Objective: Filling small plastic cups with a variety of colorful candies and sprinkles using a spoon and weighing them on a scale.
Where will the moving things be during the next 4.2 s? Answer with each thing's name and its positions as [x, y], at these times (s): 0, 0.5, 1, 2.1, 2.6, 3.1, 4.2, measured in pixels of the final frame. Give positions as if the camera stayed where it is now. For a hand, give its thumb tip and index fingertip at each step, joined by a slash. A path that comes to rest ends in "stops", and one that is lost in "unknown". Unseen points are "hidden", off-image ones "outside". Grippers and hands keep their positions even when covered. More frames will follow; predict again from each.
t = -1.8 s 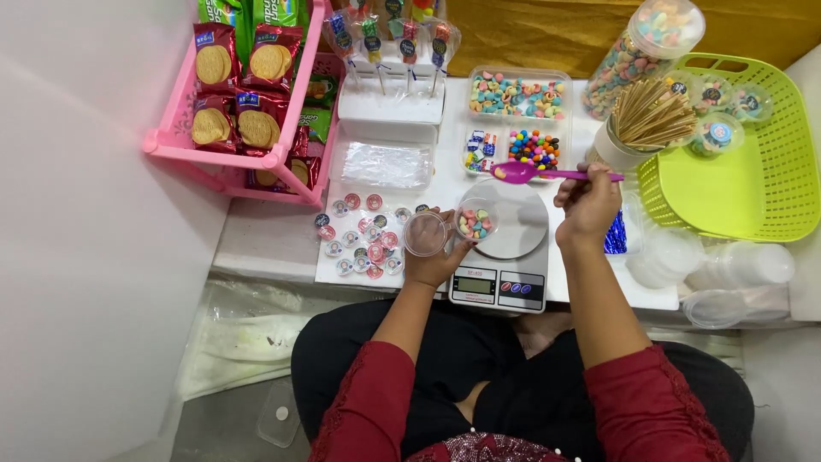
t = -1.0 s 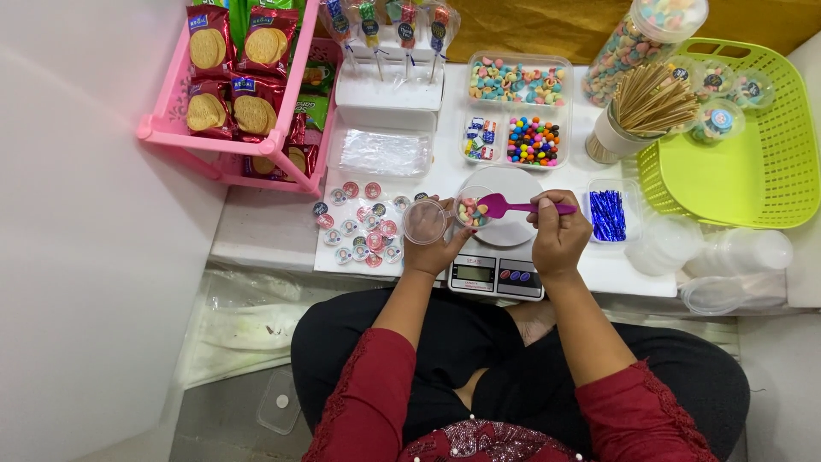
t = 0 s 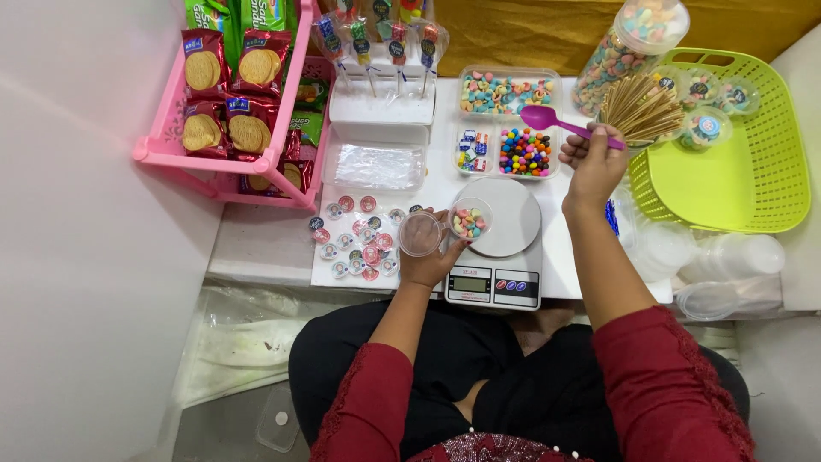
purple plastic spoon: [564, 126] [541, 100] [540, 104] [517, 206] [510, 212] [511, 212] [504, 213]
right hand: [602, 129]/[593, 128] [563, 95]/[553, 95] [568, 107]/[564, 104] [556, 201]/[547, 200] [548, 205]/[537, 208] [552, 200]/[540, 211] [516, 201]/[513, 211]

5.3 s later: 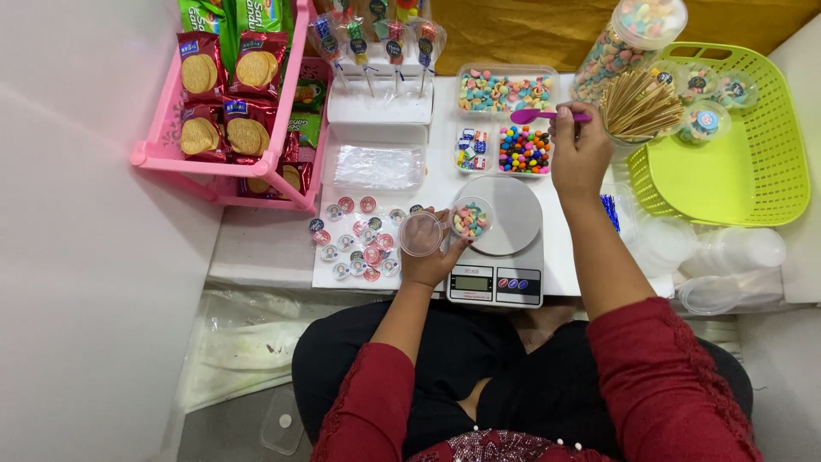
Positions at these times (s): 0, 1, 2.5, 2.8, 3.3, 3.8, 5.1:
purple plastic spoon: [545, 114] [543, 111] [543, 111] [535, 148] [496, 201] [502, 201] [494, 80]
right hand: [567, 109]/[560, 110] [571, 119]/[567, 113] [573, 119]/[569, 115] [579, 145]/[573, 143] [519, 188]/[511, 190] [523, 191]/[512, 192] [497, 104]/[493, 93]

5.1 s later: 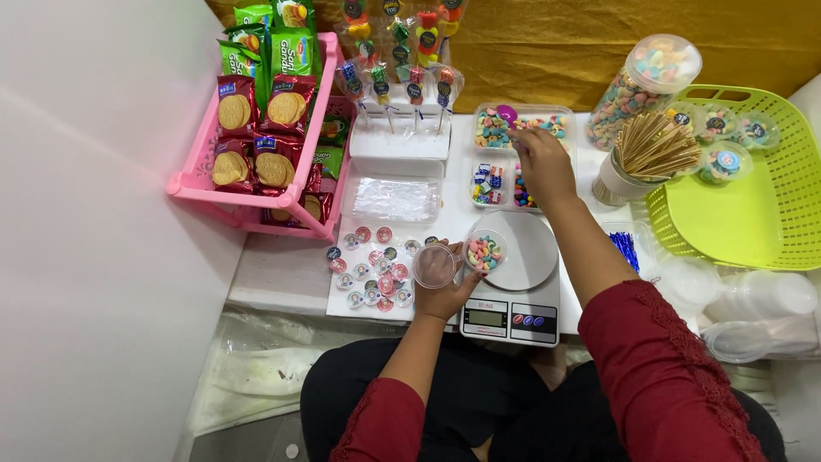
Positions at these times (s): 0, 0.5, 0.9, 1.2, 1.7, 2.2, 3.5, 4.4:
purple plastic spoon: [512, 122] [517, 139] [495, 146] [531, 146] [539, 145] [519, 137] [543, 177] [524, 273]
right hand: [514, 144]/[510, 134] [534, 161]/[522, 154] [516, 166]/[501, 161] [551, 169]/[537, 162] [558, 161]/[550, 154] [537, 140]/[529, 136] [584, 192]/[573, 184] [552, 285]/[541, 276]

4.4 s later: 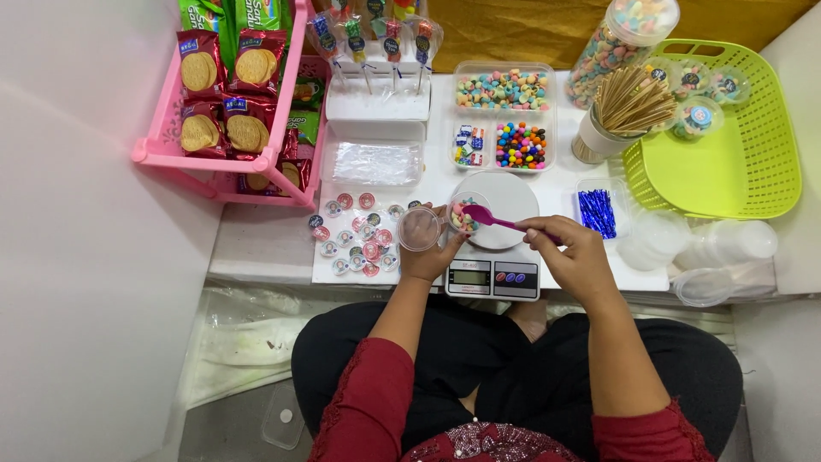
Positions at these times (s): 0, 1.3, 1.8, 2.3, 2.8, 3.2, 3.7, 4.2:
purple plastic spoon: [503, 223] [520, 95] [526, 102] [533, 103] [534, 186] [518, 203] [534, 136] [511, 92]
right hand: [530, 233]/[519, 225] [544, 94]/[540, 89] [556, 107]/[550, 102] [567, 111]/[560, 104] [578, 176]/[567, 177] [537, 191]/[527, 195] [565, 134]/[553, 132] [528, 91]/[521, 87]

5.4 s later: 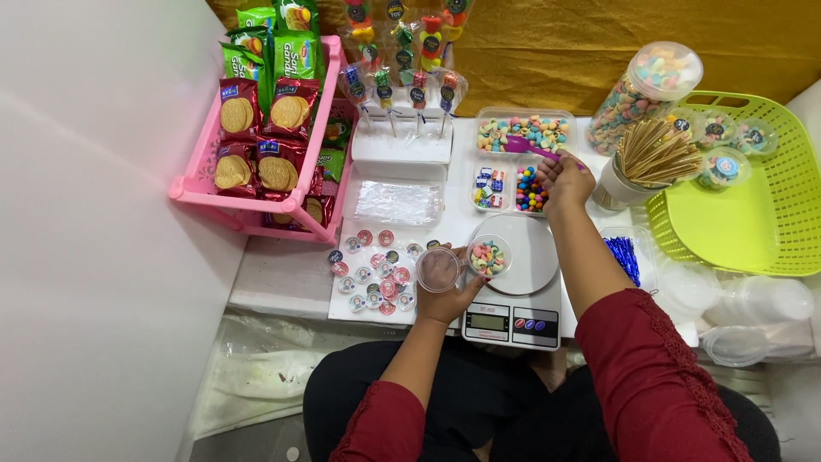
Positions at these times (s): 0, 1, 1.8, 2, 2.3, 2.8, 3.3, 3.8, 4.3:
purple plastic spoon: [538, 150] [562, 153] [539, 242] [537, 249] [530, 256] [537, 225] [541, 144] [526, 142] [519, 137]
right hand: [567, 157]/[561, 151] [593, 164]/[588, 157] [582, 230]/[571, 227] [571, 234]/[561, 233] [553, 247]/[544, 247] [575, 216]/[563, 215] [560, 146]/[552, 141] [555, 145]/[549, 140] [547, 140]/[541, 133]

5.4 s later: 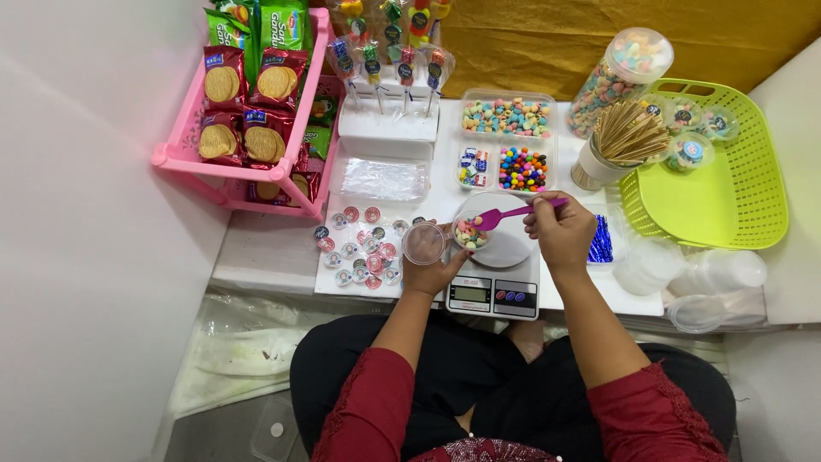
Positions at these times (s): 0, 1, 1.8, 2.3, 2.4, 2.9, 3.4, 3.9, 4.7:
purple plastic spoon: [513, 213] [549, 137] [515, 119] [509, 124] [507, 125] [507, 124] [523, 121] [508, 121] [508, 125]
right hand: [538, 202]/[531, 202] [575, 138]/[566, 136] [542, 123]/[537, 118] [537, 132]/[531, 124] [537, 131]/[530, 124] [534, 131]/[528, 123] [549, 124]/[542, 118] [537, 125]/[530, 121] [533, 132]/[529, 124]

